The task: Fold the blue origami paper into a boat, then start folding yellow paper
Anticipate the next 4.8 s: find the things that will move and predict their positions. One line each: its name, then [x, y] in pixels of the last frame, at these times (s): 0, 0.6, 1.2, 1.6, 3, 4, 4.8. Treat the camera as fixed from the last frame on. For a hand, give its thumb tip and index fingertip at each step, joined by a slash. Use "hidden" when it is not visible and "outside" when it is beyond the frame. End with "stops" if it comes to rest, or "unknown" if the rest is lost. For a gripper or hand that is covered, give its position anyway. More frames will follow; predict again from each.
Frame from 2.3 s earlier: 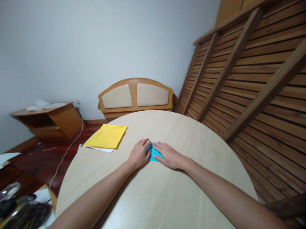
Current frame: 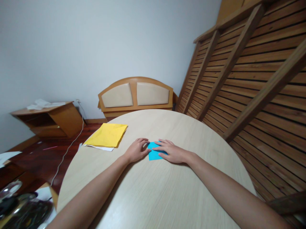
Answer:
left hand: [150, 150]/[151, 143] [152, 152]/[156, 146] [153, 157]/[153, 142] [153, 157]/[152, 141] [154, 156]/[158, 153] [155, 162]/[159, 151] [155, 159]/[158, 152]
right hand: [158, 155]/[152, 150] [157, 154]/[152, 148] [157, 157]/[155, 143] [163, 157]/[160, 140] [163, 156]/[160, 141] [165, 153]/[156, 151] [162, 159]/[157, 152]

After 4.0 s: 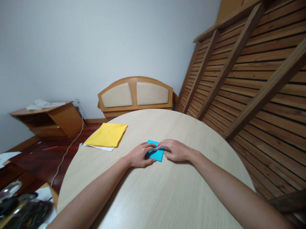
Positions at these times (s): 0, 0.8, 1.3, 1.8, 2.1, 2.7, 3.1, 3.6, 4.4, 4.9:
left hand: [156, 162]/[159, 151] [155, 159]/[159, 151] [155, 159]/[158, 151] [155, 158]/[158, 152] [155, 157]/[158, 152] [157, 157]/[158, 155] [155, 153]/[155, 154] [153, 150]/[152, 148] [149, 148]/[151, 142] [146, 149]/[150, 142]
right hand: [165, 153]/[156, 151] [162, 159]/[157, 151] [161, 160]/[156, 151] [160, 158]/[157, 152] [160, 158]/[157, 152] [158, 154]/[159, 152] [161, 153]/[158, 152] [161, 149]/[160, 150] [159, 143]/[158, 143] [159, 143]/[157, 140]

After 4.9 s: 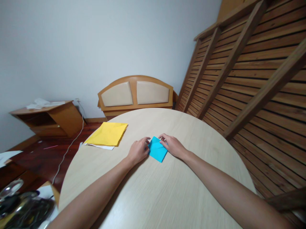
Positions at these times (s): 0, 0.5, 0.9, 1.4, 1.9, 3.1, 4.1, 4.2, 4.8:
left hand: [147, 148]/[151, 140] [148, 149]/[155, 143] [149, 151]/[158, 143] [150, 152]/[159, 145] [150, 152]/[158, 145] [150, 151]/[154, 146] [151, 149]/[152, 143] [152, 150]/[153, 144] [154, 153]/[155, 147]
right hand: [160, 142]/[158, 139] [159, 143]/[157, 144] [159, 145]/[156, 144] [171, 143]/[164, 145] [168, 147]/[164, 150] [158, 153]/[155, 152] [157, 153]/[154, 150] [157, 152]/[154, 149] [162, 145]/[158, 139]

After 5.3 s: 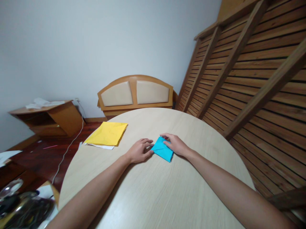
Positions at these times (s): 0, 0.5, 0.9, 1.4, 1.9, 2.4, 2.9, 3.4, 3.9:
left hand: [154, 152]/[156, 146] [153, 152]/[157, 149] [154, 150]/[155, 151] [153, 149]/[154, 151] [154, 149]/[154, 151] [154, 149]/[154, 144] [153, 145]/[155, 140] stops
right hand: [164, 142]/[159, 136] [163, 140]/[161, 141] [164, 139]/[163, 140] [164, 139]/[163, 141] [163, 140]/[163, 142] [163, 135]/[163, 137] [163, 133]/[163, 133] [162, 134]/[162, 134] [163, 132]/[164, 134]

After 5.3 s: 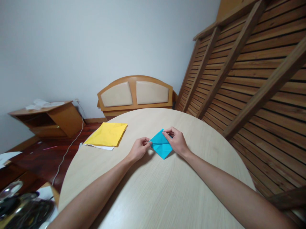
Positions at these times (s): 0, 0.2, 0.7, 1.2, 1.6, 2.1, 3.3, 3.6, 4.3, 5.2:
blue origami paper: [162, 144] [161, 145] [161, 146] [160, 149] [160, 152] [160, 149] stops
left hand: [155, 141]/[152, 144] [156, 143]/[152, 145] [157, 144]/[155, 141] [155, 142]/[154, 147] [150, 147]/[150, 146] [163, 158]/[162, 155] [163, 158]/[160, 148] [159, 155]/[157, 148] [152, 151]/[154, 143] [159, 158]/[160, 147]
right hand: [163, 132]/[163, 133] [162, 132]/[163, 133] [161, 133]/[162, 134] [161, 135]/[162, 136] [161, 140]/[160, 140] [162, 140]/[161, 141] [158, 140]/[160, 142] [158, 143]/[160, 144] [157, 143]/[160, 144] [161, 148]/[158, 141]

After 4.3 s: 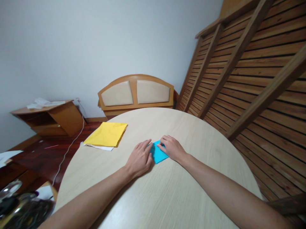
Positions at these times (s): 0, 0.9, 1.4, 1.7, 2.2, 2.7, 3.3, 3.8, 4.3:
left hand: [151, 154]/[154, 145] [159, 161]/[160, 150] [161, 162]/[162, 150] [161, 163]/[162, 150] [159, 162]/[160, 149] [157, 159]/[157, 147] [143, 151]/[139, 149] [151, 159]/[155, 148] [152, 160]/[155, 155]
right hand: [158, 145]/[160, 146] [161, 150]/[158, 143] [167, 153]/[162, 143] [173, 155]/[167, 144] [165, 161]/[159, 152] [162, 165]/[156, 150] [163, 163]/[156, 150] [162, 161]/[157, 152] [161, 166]/[155, 153]

